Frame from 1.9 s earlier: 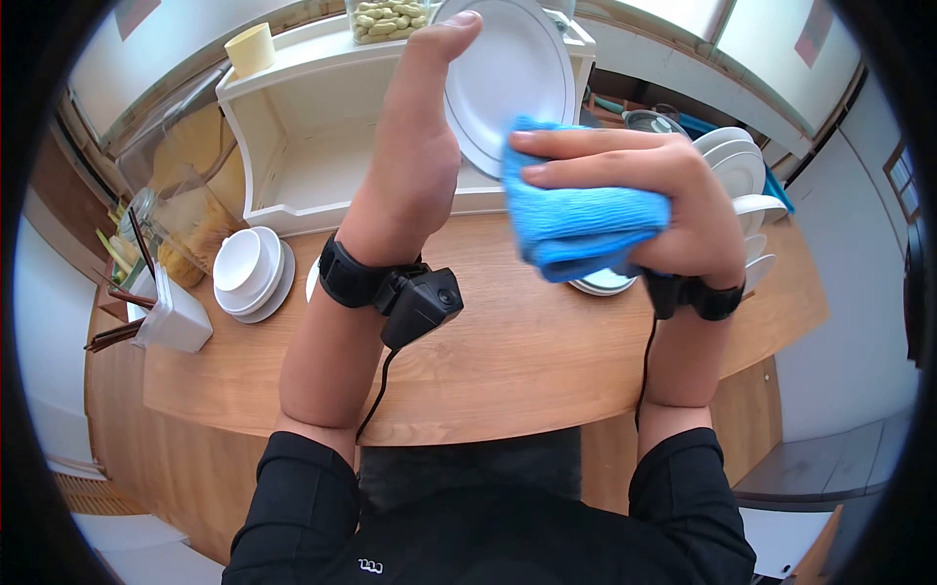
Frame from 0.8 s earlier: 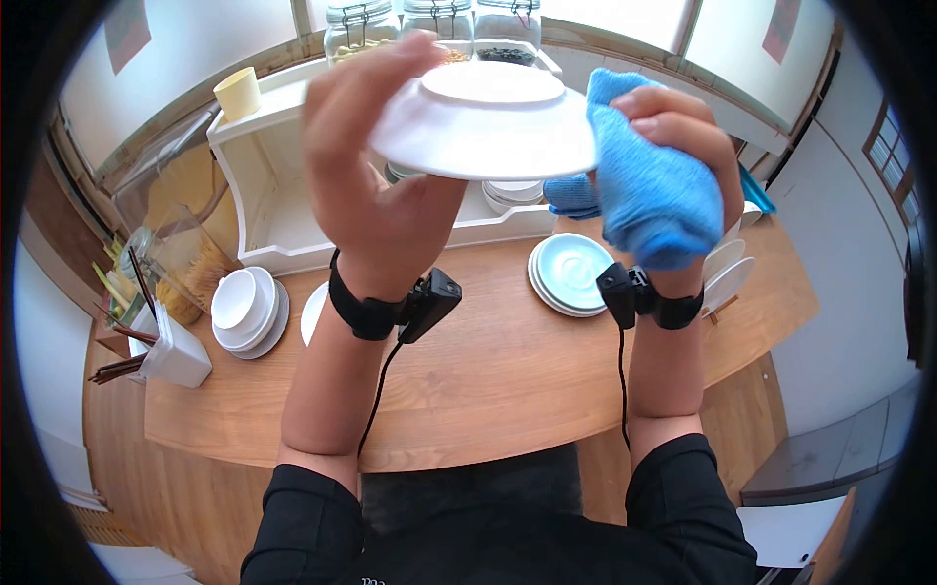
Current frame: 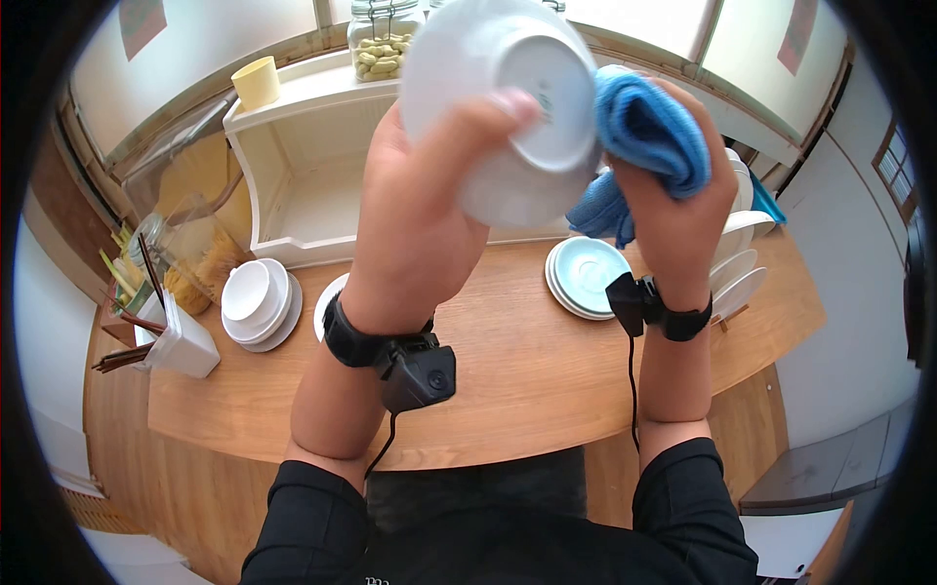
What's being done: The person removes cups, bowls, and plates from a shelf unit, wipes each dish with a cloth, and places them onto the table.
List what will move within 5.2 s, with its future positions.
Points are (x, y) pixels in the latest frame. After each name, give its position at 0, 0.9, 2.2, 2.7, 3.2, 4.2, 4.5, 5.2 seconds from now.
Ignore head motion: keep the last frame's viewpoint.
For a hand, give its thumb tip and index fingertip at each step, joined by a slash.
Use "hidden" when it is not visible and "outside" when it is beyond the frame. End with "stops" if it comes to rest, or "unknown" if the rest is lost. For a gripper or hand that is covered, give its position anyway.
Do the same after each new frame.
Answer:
white plate with thin rim lines: (501, 108) (490, 90) (478, 288) (486, 281) stops
blue cloth: (644, 143) (659, 130) (849, 334) (868, 288) (857, 304) (821, 271) (834, 272) (737, 147)
light blue saucer: (591, 273) (591, 273) (591, 273) (591, 273) (591, 273) (605, 275) (615, 252) (493, 126)
left hand: (489, 95)/(499, 49) (518, 194)/(492, 92) (482, 311)/(519, 286) (492, 316)/(516, 273) (547, 321)/(557, 266) (618, 306)/(623, 239) (632, 284)/(623, 220) (521, 163)/(506, 132)
right hand: (618, 145)/(636, 86) (653, 118)/(654, 91) unknown

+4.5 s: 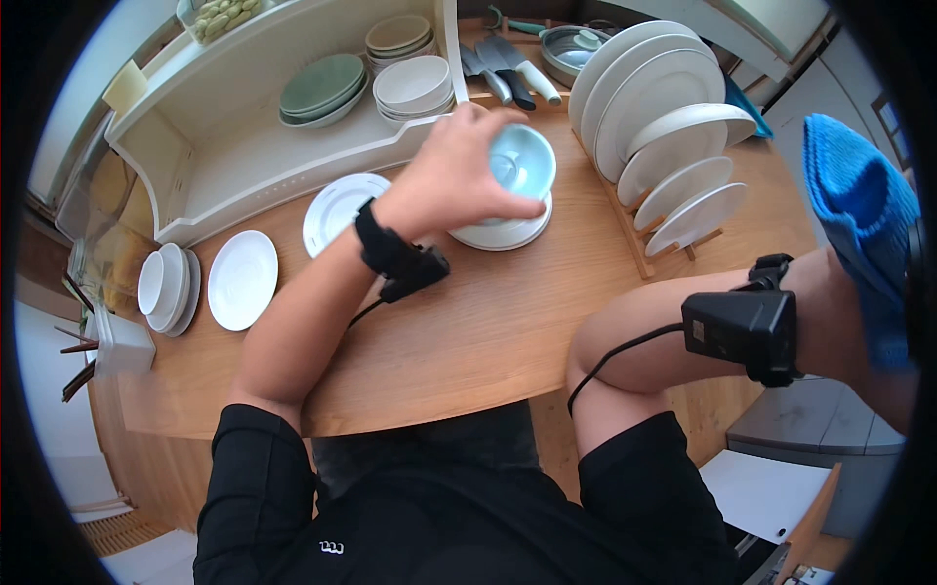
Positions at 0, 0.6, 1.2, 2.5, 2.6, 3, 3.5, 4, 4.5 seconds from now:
blue cloth: (864, 219) outside (252, 17) (150, 254) (143, 289) (108, 183) (119, 267) (118, 312) (108, 80)
light blue saucer: (512, 162) (206, 71) (163, 80) (151, 105) (152, 111) (184, 107) (176, 155) (141, 231) (167, 187)
left hand: (531, 204)/(517, 119) (172, 124)/(174, 88) (123, 157)/(118, 99) unknown

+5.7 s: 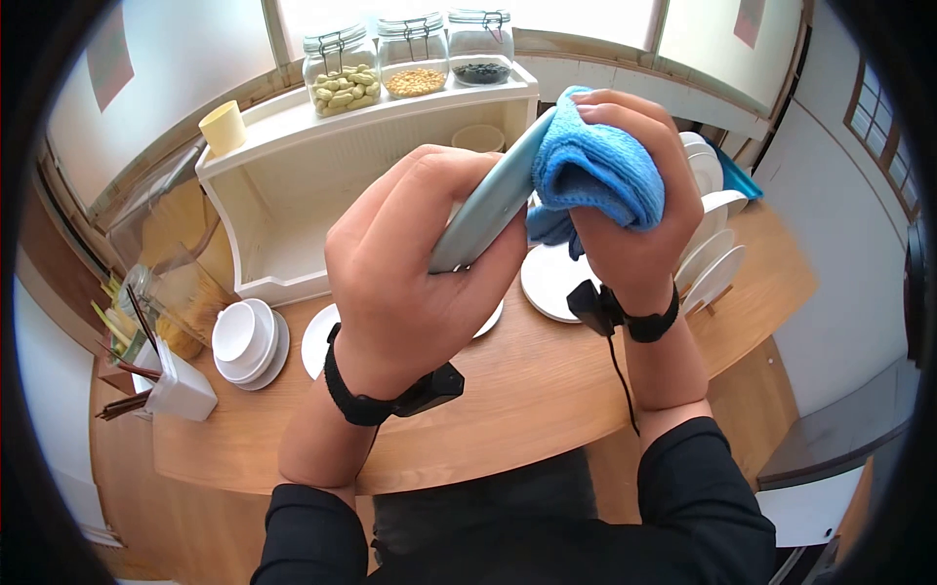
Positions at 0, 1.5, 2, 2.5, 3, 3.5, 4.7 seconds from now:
blue cloth: (593, 168) (580, 143) (618, 169) (611, 130) (586, 152) (557, 227) (570, 239)
light blue saucer: (492, 197) (483, 185) (487, 146) (502, 172) (500, 185) (509, 166) (529, 177)
left hand: (512, 207)/(503, 172) (501, 194)/(478, 180) (499, 202)/(428, 154) (531, 216)/(503, 150) (505, 211)/(507, 164) (497, 213)/(518, 153) (510, 237)/(519, 177)
right hand: (551, 186)/(582, 120) (559, 140)/(547, 108) (609, 144)/(564, 132) (589, 139)/(590, 98) (556, 167)/(583, 105) (523, 231)/(550, 169) (525, 241)/(561, 177)

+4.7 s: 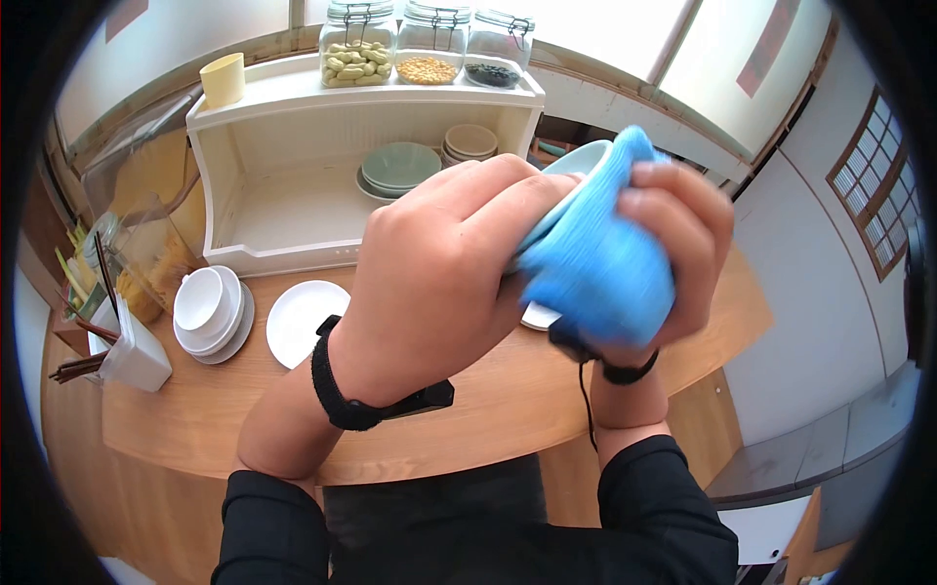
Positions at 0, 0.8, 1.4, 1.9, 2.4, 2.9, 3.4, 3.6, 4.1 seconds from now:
blue cloth: (600, 252) (574, 266) (541, 307) (634, 266) (652, 194) (611, 223) (556, 263) (593, 213) (642, 169)
light blue saucer: (565, 187) (559, 177) (579, 174) (576, 213) (556, 212) (533, 239) (537, 186) (534, 207) (543, 187)
left hand: (534, 240)/(558, 186) (539, 237)/(548, 191) (546, 256)/(580, 196) (548, 257)/(593, 199) (542, 248)/(568, 196) (537, 263)/(543, 202) (527, 245)/(540, 194) (521, 244)/(533, 195) (555, 230)/(546, 166)
right hand: (552, 246)/(608, 195) (538, 264)/(589, 213) (556, 297)/(576, 264) (584, 241)/(645, 198) (604, 209)/(637, 152) (571, 229)/(614, 181) (552, 254)/(568, 226) (560, 223)/(588, 184) (643, 167)/(615, 130)

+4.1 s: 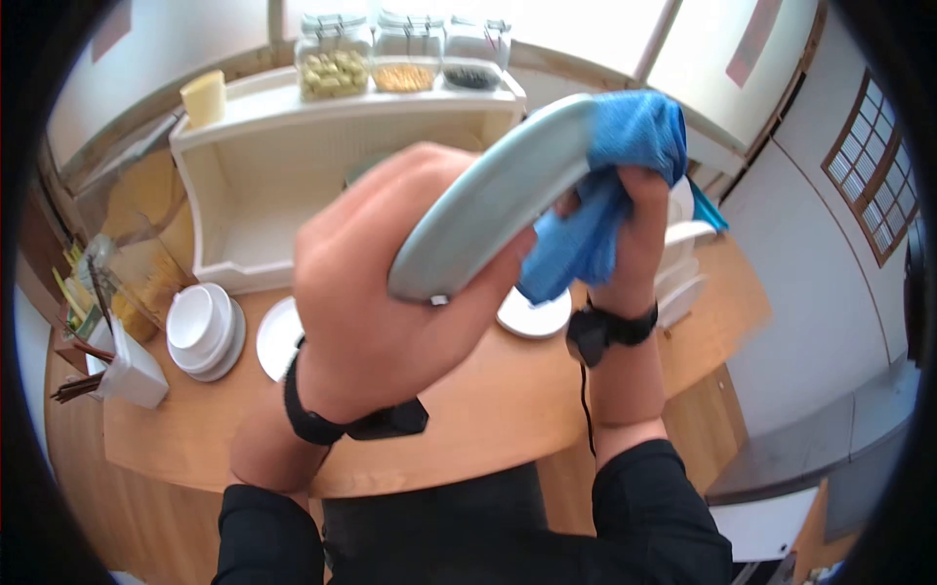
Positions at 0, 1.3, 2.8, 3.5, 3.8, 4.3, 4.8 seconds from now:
blue cloth: (618, 168) (610, 170) (535, 194) (499, 236) (545, 193) (578, 195) (598, 208)
light blue saucer: (498, 197) (505, 208) (467, 207) (464, 198) (462, 194) (479, 192) (502, 207)
left hand: (514, 242)/(497, 175) (514, 261)/(505, 221) (473, 231)/(466, 196) (477, 238)/(460, 210) (477, 223)/(461, 193) (497, 225)/(490, 194) (506, 222)/(496, 207)
right hand: (618, 166)/(587, 128) (584, 204)/(579, 148) (515, 212)/(512, 174) (472, 270)/(458, 250) (513, 217)/(521, 182) (534, 201)/(564, 148) (536, 211)/(588, 156)

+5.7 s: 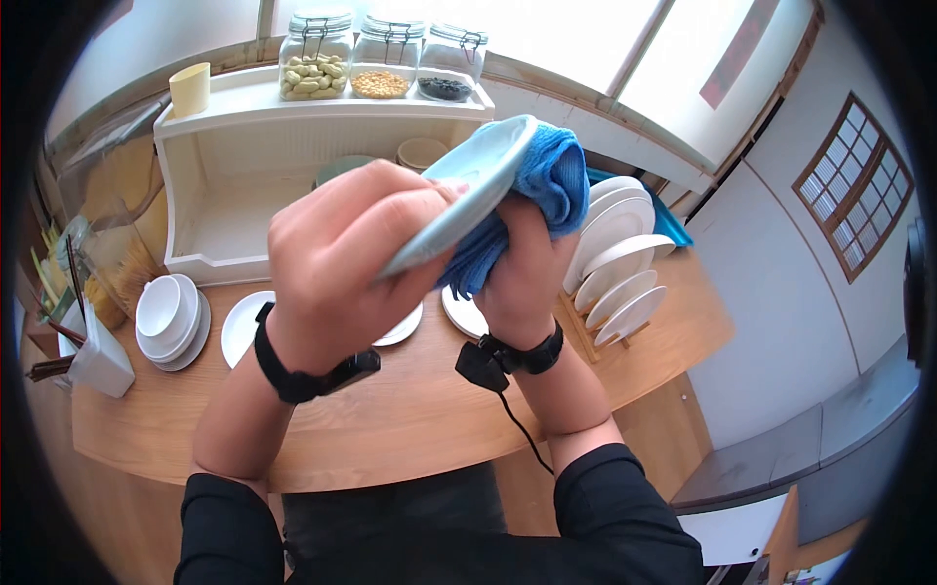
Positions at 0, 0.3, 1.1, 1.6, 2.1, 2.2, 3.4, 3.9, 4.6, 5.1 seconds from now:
blue cloth: (542, 183) (531, 178) (535, 197) (525, 191) (485, 251) (537, 218) (560, 322) (587, 237) (565, 168) (529, 189)
light blue saucer: (461, 193) (437, 189) (437, 220) (424, 178) (472, 162) (474, 204) (512, 234) (499, 231) (452, 169) (445, 238)
left hand: (458, 214)/(449, 207) (457, 213)/(440, 194) (441, 267)/(448, 217) (427, 222)/(427, 197) (449, 245)/(475, 192) (451, 251)/(485, 201) (480, 270)/(515, 208) (481, 261)/(501, 210) (466, 211)/(442, 147) (466, 288)/(467, 239)
right hand: (490, 191)/(511, 152) (490, 179)/(509, 144) (487, 234)/(497, 172) (503, 205)/(527, 148) (457, 249)/(495, 207) (495, 208)/(543, 178) (528, 274)/(591, 280) (536, 204)/(590, 178) (521, 190)/(535, 133) (501, 229)/(500, 166)

